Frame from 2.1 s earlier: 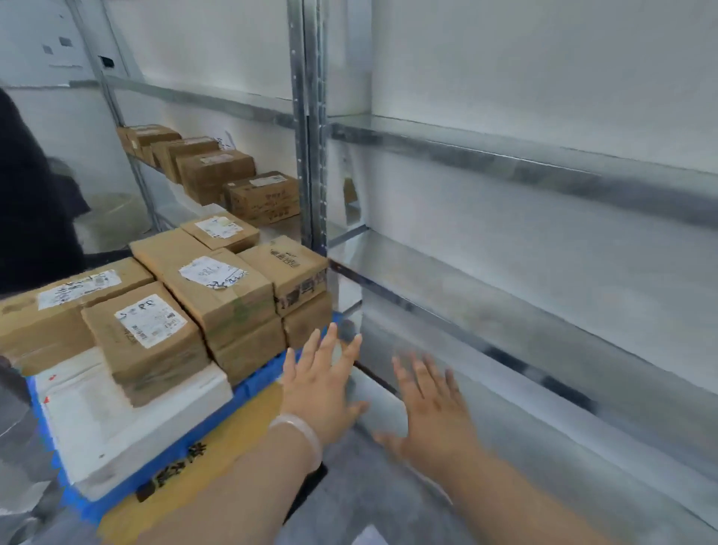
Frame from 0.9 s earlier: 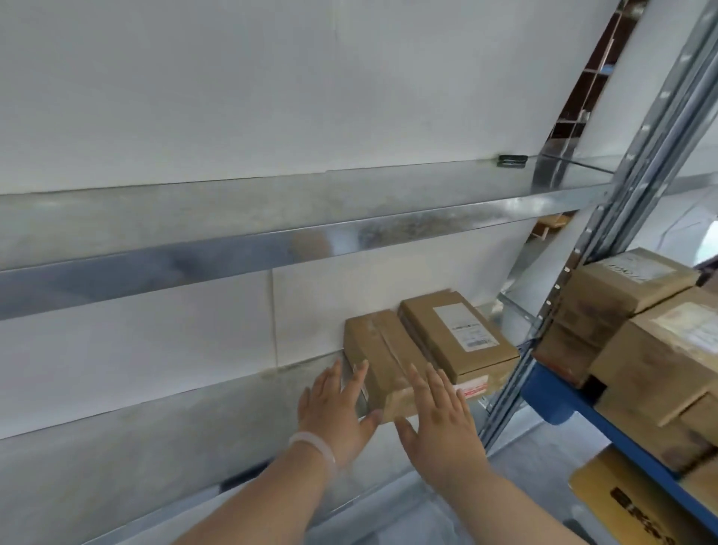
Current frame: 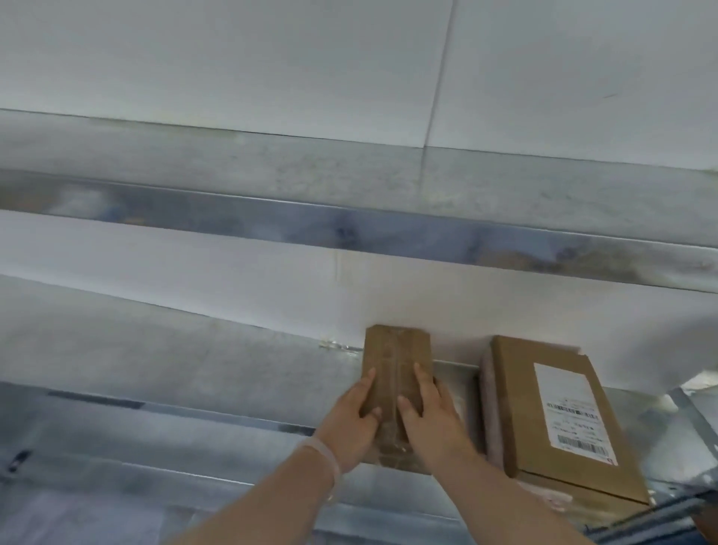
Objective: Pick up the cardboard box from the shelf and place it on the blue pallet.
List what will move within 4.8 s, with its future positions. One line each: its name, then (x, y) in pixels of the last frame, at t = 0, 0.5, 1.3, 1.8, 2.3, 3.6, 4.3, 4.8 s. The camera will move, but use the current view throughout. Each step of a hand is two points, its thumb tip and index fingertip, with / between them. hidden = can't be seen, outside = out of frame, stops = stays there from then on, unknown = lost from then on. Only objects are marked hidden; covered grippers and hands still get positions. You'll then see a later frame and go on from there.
narrow cardboard box with clear tape: (395, 388) (79, 433) hidden hidden hidden hidden hidden hidden
left hand: (378, 403)/(373, 366) (78, 465)/(44, 415) unknown
right hand: (400, 392)/(417, 357) (104, 438)/(122, 379) unknown

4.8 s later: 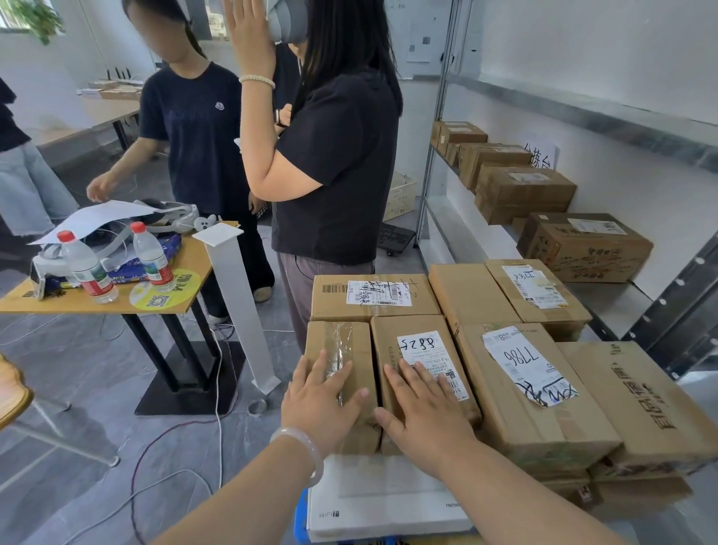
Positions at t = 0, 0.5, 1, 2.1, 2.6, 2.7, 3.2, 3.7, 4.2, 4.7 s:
left hand: (364, 387)/(349, 358) (362, 382)/(347, 350) (470, 375)/(460, 322) unknown
right hand: (379, 405)/(389, 360) (378, 399)/(388, 353) (477, 404)/(503, 346) unknown

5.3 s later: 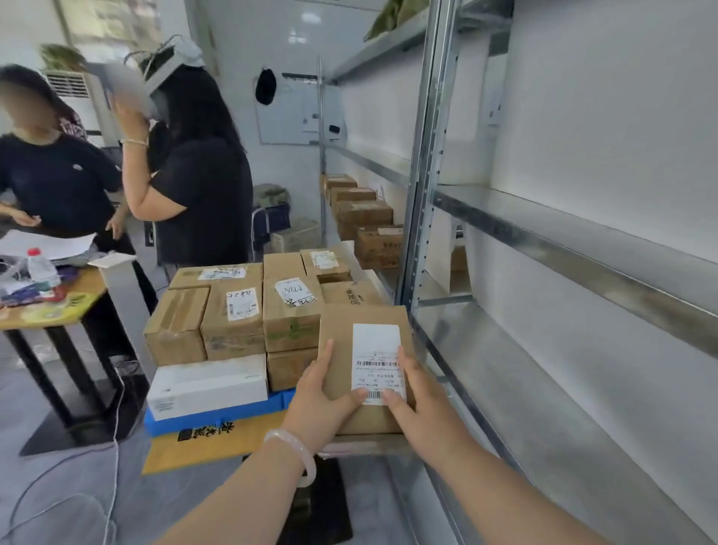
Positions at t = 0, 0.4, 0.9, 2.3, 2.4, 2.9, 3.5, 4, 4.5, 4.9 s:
cardboard box with white label and red-white sticker: (365, 373) (342, 300) (321, 264) (350, 269) (352, 274) (366, 294) (358, 301) stops
cardboard box with black Chinese print: (352, 294) (357, 307) (363, 324) (430, 286) (436, 283) (444, 291) (423, 291) (416, 278) (414, 267) (352, 256)
left hand: (365, 388)/(331, 336) (339, 303)/(310, 270) (314, 260)/(290, 238) (348, 261)/(325, 243) (352, 263)/(329, 247) (369, 287)/(342, 268) (375, 299)/(360, 283) (372, 302)/(357, 286) (368, 274)/(354, 261) (343, 244)/(327, 232)
right hand: (384, 387)/(400, 343) (361, 306)/(367, 277) (367, 294)/(384, 284) (435, 277)/(448, 260) (442, 273)/(456, 256) (452, 280)/(464, 265) (434, 281)/(443, 265) (427, 269)/(436, 252) (424, 256)/(433, 241) (367, 246)/(374, 229)

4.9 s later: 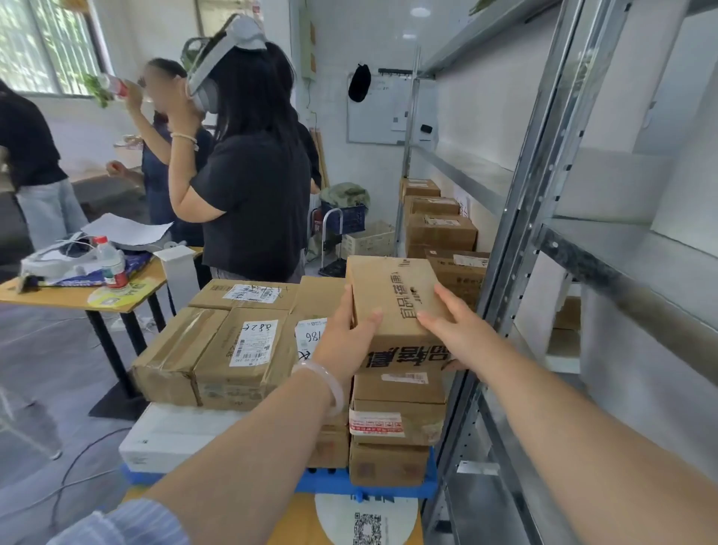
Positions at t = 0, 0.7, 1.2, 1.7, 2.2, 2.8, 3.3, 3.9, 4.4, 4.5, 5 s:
cardboard box with black Chinese print: (398, 311) (197, 353) (150, 427) (157, 442) (190, 428) (192, 423) (196, 419) stops
left hand: (380, 304)/(361, 277) (143, 328)/(127, 300) (81, 387)/(82, 379) (98, 442)/(80, 451) (132, 440)/(129, 436) (138, 435)/(129, 417) (162, 387)/(151, 352) (186, 358)/(197, 343) (187, 350)/(197, 334) (193, 338)/(202, 320) (224, 307)/(229, 296)
right hand: (419, 307)/(437, 278) (196, 347)/(222, 306) (165, 416)/(168, 370) (184, 428)/(232, 399) (195, 432)/(237, 397) (188, 426)/(242, 389) (185, 380)/(213, 341) (203, 358)/(222, 341) (210, 339)/(228, 330) (219, 324)/(237, 312) (241, 304)/(262, 294)

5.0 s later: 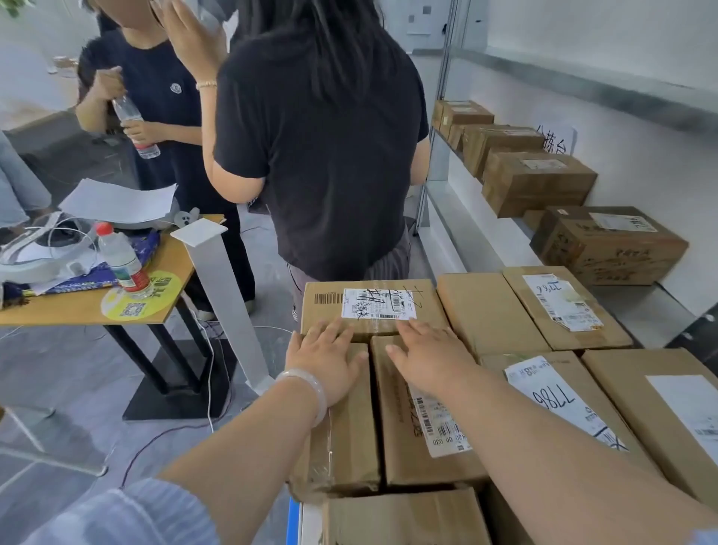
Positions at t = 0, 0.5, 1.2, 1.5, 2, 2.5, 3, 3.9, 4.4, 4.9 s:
left hand: (362, 347)/(349, 320) (396, 340)/(383, 308) (426, 377)/(412, 338) (370, 428)/(358, 381) (373, 436)/(359, 391) outside/(387, 530) outside/(389, 523) outside/(608, 492) outside outside
right hand: (388, 341)/(399, 314) (431, 325)/(447, 296) (443, 368)/(449, 327) (417, 445)/(411, 392) (410, 448)/(408, 394) outside outside outside/(707, 462) outside outside

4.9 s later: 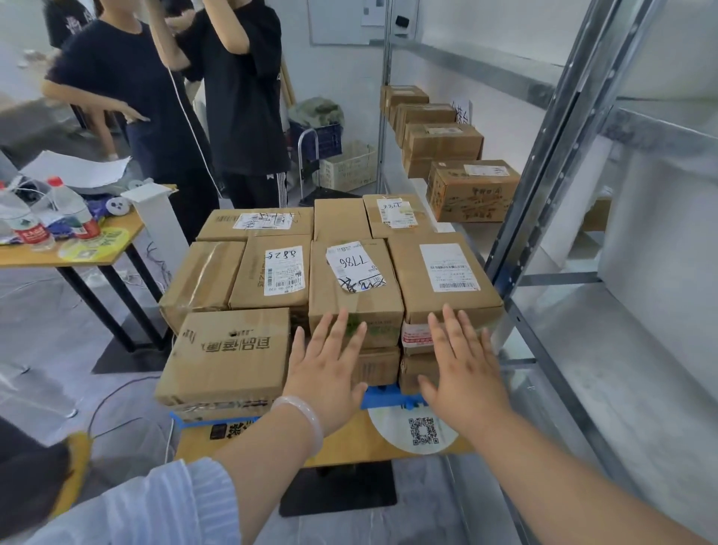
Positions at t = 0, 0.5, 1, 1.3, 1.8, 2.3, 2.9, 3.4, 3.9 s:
left hand: (368, 376)/(361, 317) (385, 418)/(386, 359) (425, 423)/(434, 367) (423, 414)/(430, 359) (395, 424)/(396, 366) (369, 428)/(366, 370) (306, 432)/(305, 370) (245, 417)/(223, 360) (252, 412)/(231, 356)
right hand: (418, 372)/(437, 310) (430, 420)/(456, 363) (458, 384)/(495, 343) (450, 375)/(480, 336) (441, 381)/(480, 350) (421, 397)/(464, 359) (313, 417)/(303, 359) (277, 421)/(258, 369) (280, 416)/(263, 358)

